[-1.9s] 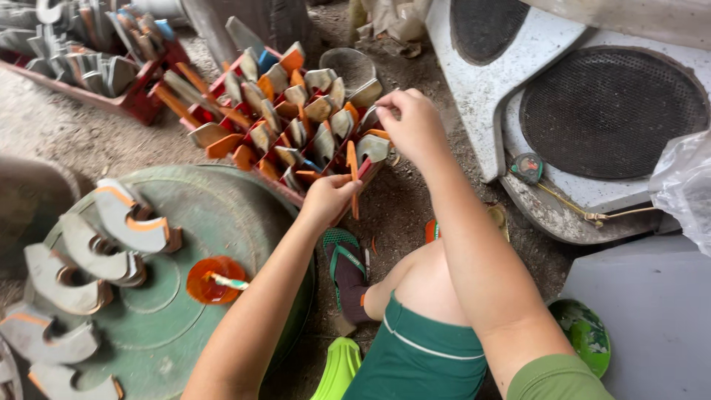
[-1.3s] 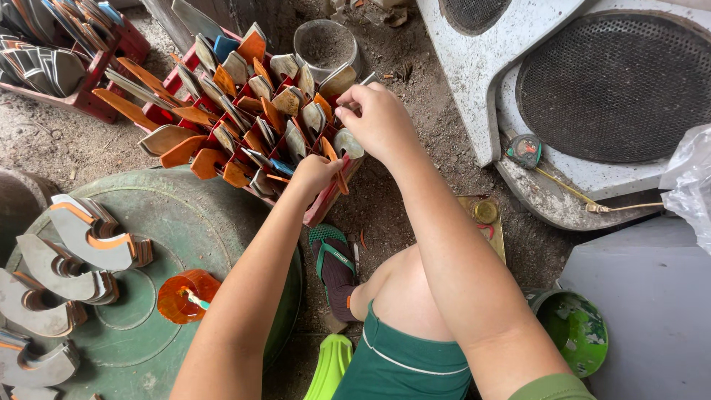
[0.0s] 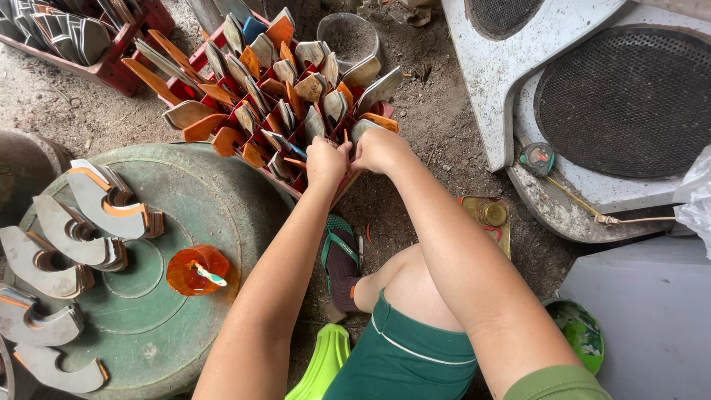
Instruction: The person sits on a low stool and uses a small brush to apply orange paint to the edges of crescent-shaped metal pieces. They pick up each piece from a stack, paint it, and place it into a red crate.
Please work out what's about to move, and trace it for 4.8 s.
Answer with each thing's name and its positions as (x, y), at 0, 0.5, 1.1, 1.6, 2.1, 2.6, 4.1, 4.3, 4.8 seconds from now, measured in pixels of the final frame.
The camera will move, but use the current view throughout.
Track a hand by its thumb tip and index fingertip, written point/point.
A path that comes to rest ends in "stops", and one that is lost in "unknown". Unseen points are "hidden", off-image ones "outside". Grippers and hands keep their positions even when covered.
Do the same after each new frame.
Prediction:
pair of gray crescent pieces: (30, 326) (30, 326) (30, 326) (30, 326) (30, 326) (25, 383) (73, 393) outside outside
orange crescent piece: hidden hidden hidden hidden hidden hidden (105, 358) (82, 370) (82, 370)
left hand: (351, 143)/(332, 152) (340, 136)/(328, 145) (352, 203)/(344, 189) (254, 285)/(249, 271) (141, 293)/(131, 287) (139, 306)/(135, 295) (164, 326)/(178, 320) (139, 345)/(147, 343) (130, 341)/(118, 329)
right hand: (353, 172)/(361, 166) (354, 162)/(357, 162) (345, 168)/(362, 158) (347, 154)/(361, 151) (279, 250)/(283, 226) (158, 335)/(157, 310) (181, 326)/(184, 314) (182, 323)/(187, 303) (153, 327)/(157, 322)

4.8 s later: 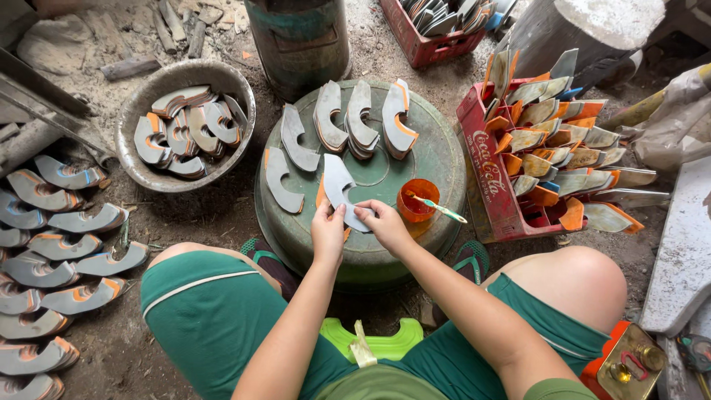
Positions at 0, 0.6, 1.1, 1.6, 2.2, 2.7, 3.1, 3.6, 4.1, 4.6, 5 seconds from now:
pair of gray crescent pieces: (339, 192) (363, 169) (372, 153) (371, 148) (377, 148) (380, 149) (376, 164) (383, 165) (383, 161) (377, 166) (380, 171)
left hand: (343, 206)/(339, 194) (361, 195)/(352, 179) (359, 181)/(365, 173) (362, 183)/(374, 180) (368, 185)/(376, 174) (367, 185)/(374, 174) (359, 185)/(371, 185) (360, 183)/(371, 181) (349, 177)/(366, 177) (344, 179)/(358, 179) (348, 185)/(361, 185)
right hand: (357, 211)/(354, 210) (365, 225)/(371, 195) (369, 203)/(372, 180) (370, 204)/(374, 169) (371, 208)/(373, 174) (368, 206)/(375, 171) (428, 212)/(449, 206) (461, 209)/(459, 202) (449, 224)/(462, 213) (446, 235)/(455, 235) (449, 231)/(452, 230)

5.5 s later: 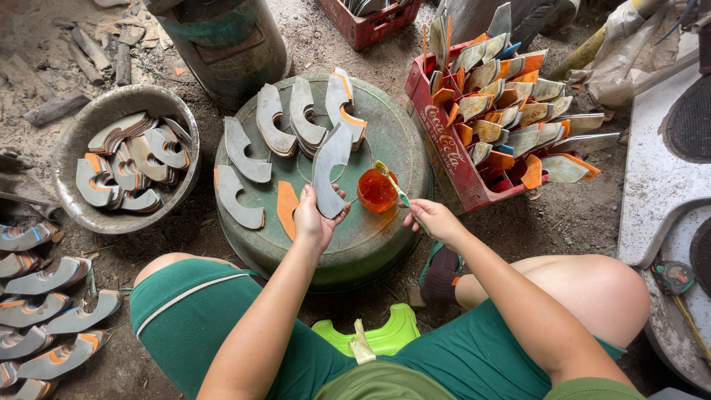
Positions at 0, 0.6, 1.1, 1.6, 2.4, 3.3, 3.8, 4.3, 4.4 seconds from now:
green and white toothbrush: (402, 197) (408, 199) (411, 180) (410, 176) (408, 200) (405, 169) (380, 177) (399, 156) (390, 162)
pair of gray crescent pieces: (327, 168) (331, 169) (335, 167) (335, 167) (335, 168) (342, 172) (349, 173) (345, 171) (341, 172)
left hand: (306, 185)/(324, 183) (310, 185)/(327, 185) (312, 184)/(333, 183) (314, 183)/(336, 183) (313, 184)/(333, 184) (321, 187)/(339, 185) stops
right hand: (412, 206)/(400, 205) (421, 209)/(422, 204) (424, 198)/(420, 187) (422, 193)/(414, 185) (421, 206)/(421, 199) (418, 186)/(419, 176) (404, 185)/(402, 176) (408, 176)/(407, 168) (406, 178)/(404, 171)

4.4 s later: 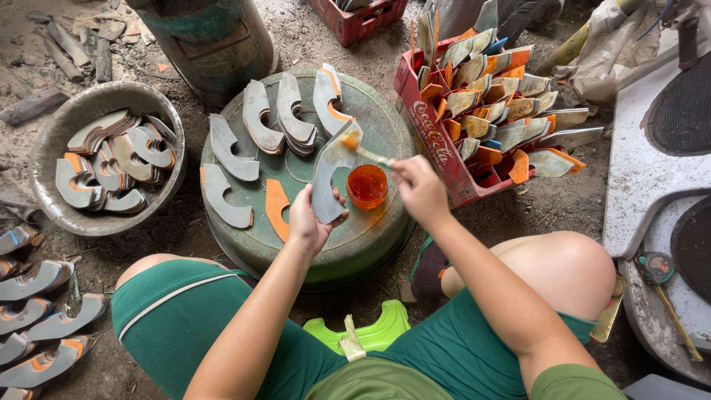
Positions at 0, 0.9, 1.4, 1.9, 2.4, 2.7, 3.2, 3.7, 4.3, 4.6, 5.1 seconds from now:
green and white toothbrush: (378, 158) (381, 152) (388, 146) (373, 160) (370, 160) (392, 142) (380, 151) (363, 171) (358, 172) (398, 137) (361, 181)
left hand: (310, 184)/(330, 183) (305, 183)/(326, 185) (304, 182)/(323, 185) (297, 180)/(320, 181) (298, 175)/(322, 181) (298, 178)/(323, 181) (302, 176)/(327, 180) (294, 175)/(320, 177) (295, 177)/(321, 178) (297, 172)/(316, 176) (308, 208)/(303, 182)
right hand: (395, 173)/(393, 166) (400, 170)/(398, 164) (399, 162)/(400, 155) (391, 177)/(390, 169) (393, 174)/(391, 165) (403, 159)/(406, 150) (393, 166)/(395, 158) (383, 180)/(384, 171) (378, 187)/(378, 179) (407, 157)/(410, 148) (384, 187)/(382, 177)

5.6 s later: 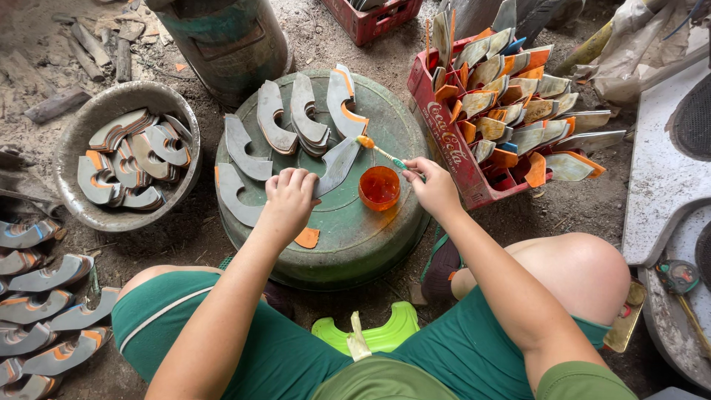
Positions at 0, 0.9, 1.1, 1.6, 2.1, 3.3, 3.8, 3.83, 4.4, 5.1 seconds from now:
green and white toothbrush: (392, 158) (395, 159) (362, 175) (384, 160) (400, 148) (391, 157) (407, 184) (408, 188) (407, 182) (410, 176)
pair of gray crescent pieces: (334, 168) (322, 160) (328, 162) (326, 160) (339, 163) (347, 167) (336, 168) stops
left hand: (319, 203)/(315, 177) (297, 168)/(322, 173) (305, 168)/(330, 175) (302, 167)/(327, 176) (330, 200)/(322, 175) stops
right hand: (402, 176)/(402, 168) (414, 175)/(415, 166) (381, 189)/(382, 179) (394, 176)/(392, 168) (416, 163)/(416, 153) (406, 171)/(406, 164) (423, 187)/(424, 186) (423, 188)/(423, 188) (428, 185)/(424, 183) (427, 186)/(431, 183)

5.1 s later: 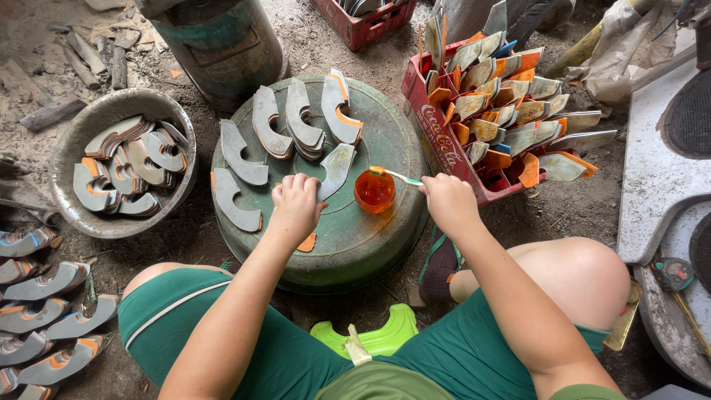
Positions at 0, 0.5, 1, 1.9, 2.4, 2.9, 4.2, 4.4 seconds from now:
green and white toothbrush: (404, 179) (398, 201) (388, 185) (400, 162) (386, 168) (392, 166) (363, 189) (366, 182)
pair of gray crescent pieces: (333, 174) (332, 170) (353, 173) (356, 174) (354, 174) (350, 168) (335, 164) (338, 165)
left hand: (324, 206)/(316, 182) (325, 204)/(316, 180) (338, 205)/(334, 180) (340, 205)/(337, 181) (336, 203)/(335, 180) (337, 201)/(332, 177) (328, 201)/(316, 166) (329, 201)/(319, 166)
right hand: (421, 188)/(425, 185) (415, 210)/(421, 203) (405, 195)/(410, 191) (411, 177)/(417, 178) (398, 184)/(403, 182) (404, 182)/(409, 180) (381, 199)/(384, 196) (384, 193)/(387, 191)

